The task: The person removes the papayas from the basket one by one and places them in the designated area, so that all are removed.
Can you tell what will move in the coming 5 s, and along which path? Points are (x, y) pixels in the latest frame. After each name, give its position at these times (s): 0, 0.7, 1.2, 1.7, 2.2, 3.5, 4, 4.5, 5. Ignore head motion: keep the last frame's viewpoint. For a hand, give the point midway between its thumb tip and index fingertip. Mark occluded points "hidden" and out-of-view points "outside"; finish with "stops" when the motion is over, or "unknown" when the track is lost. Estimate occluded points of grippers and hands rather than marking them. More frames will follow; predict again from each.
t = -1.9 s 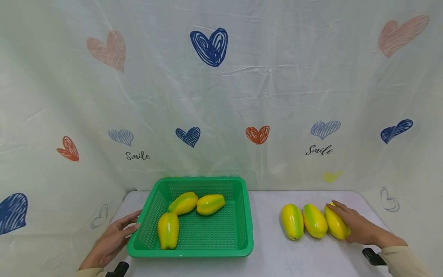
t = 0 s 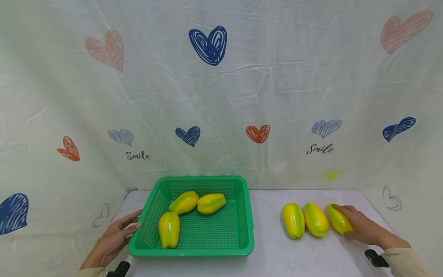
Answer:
right hand: (338, 223) (335, 224) (337, 222) (331, 208) (299, 200) (228, 203) (217, 203) (213, 205) (205, 207)

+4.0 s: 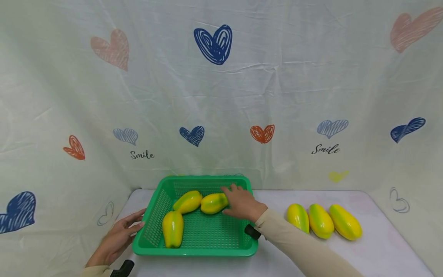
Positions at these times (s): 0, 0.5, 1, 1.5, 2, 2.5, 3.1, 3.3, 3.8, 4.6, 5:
yellow-green papaya: (215, 203) (215, 203) (212, 204) (214, 213) (219, 218) (226, 213) (247, 206) (258, 207) (285, 225) (303, 247) (304, 255)
right hand: (220, 203) (216, 205) (209, 207) (206, 217) (212, 222) (221, 218) (243, 212) (255, 213) (281, 232) (299, 255) (301, 262)

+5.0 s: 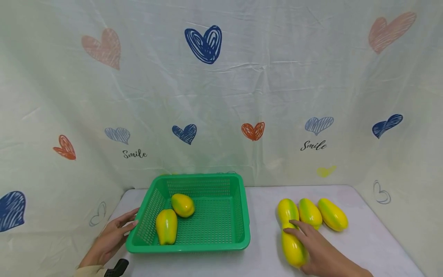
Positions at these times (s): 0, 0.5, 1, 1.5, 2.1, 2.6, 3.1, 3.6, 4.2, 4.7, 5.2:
right hand: (291, 253) (292, 257) (291, 259) (289, 260) (291, 259) (292, 258) (288, 252) (280, 242) (262, 228) (249, 220) (236, 214)

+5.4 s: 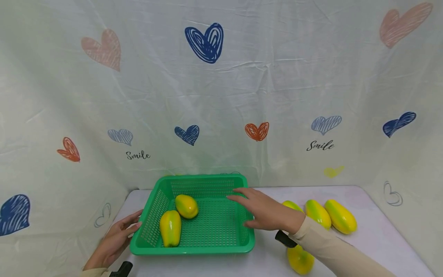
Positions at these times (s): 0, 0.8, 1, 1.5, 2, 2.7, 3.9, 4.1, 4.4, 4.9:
yellow-green papaya: (187, 206) (187, 206) (187, 206) (187, 206) (187, 206) (188, 206) (199, 212) (201, 215) (204, 220) (209, 220)
right hand: (234, 214) (211, 208) (206, 208) (196, 210) (188, 211) (184, 215) (193, 216) (195, 219) (198, 227) (203, 225)

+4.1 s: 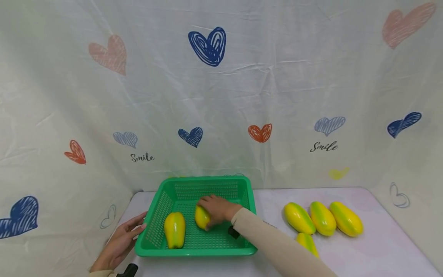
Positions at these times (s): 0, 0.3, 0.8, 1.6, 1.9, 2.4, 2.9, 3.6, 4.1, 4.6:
yellow-green papaya: (204, 216) (208, 222) (213, 222) (217, 217) (226, 215) (242, 216) (261, 219) (291, 227) (311, 233) (333, 240)
right hand: (198, 220) (202, 228) (207, 226) (212, 220) (221, 220) (239, 223) (256, 227) (286, 236) (305, 243) (329, 249)

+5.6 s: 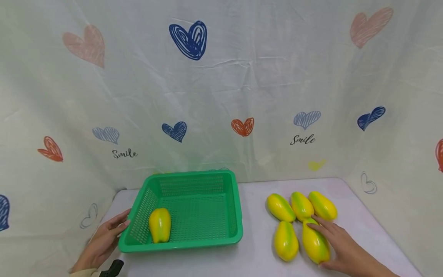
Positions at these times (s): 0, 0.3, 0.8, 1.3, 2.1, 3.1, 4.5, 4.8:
yellow-green papaya: (316, 242) (315, 243) (312, 240) (309, 237) (302, 234) stops
right hand: (312, 251) (311, 252) (308, 249) (305, 245) (307, 242) (246, 212) (178, 214) (169, 220)

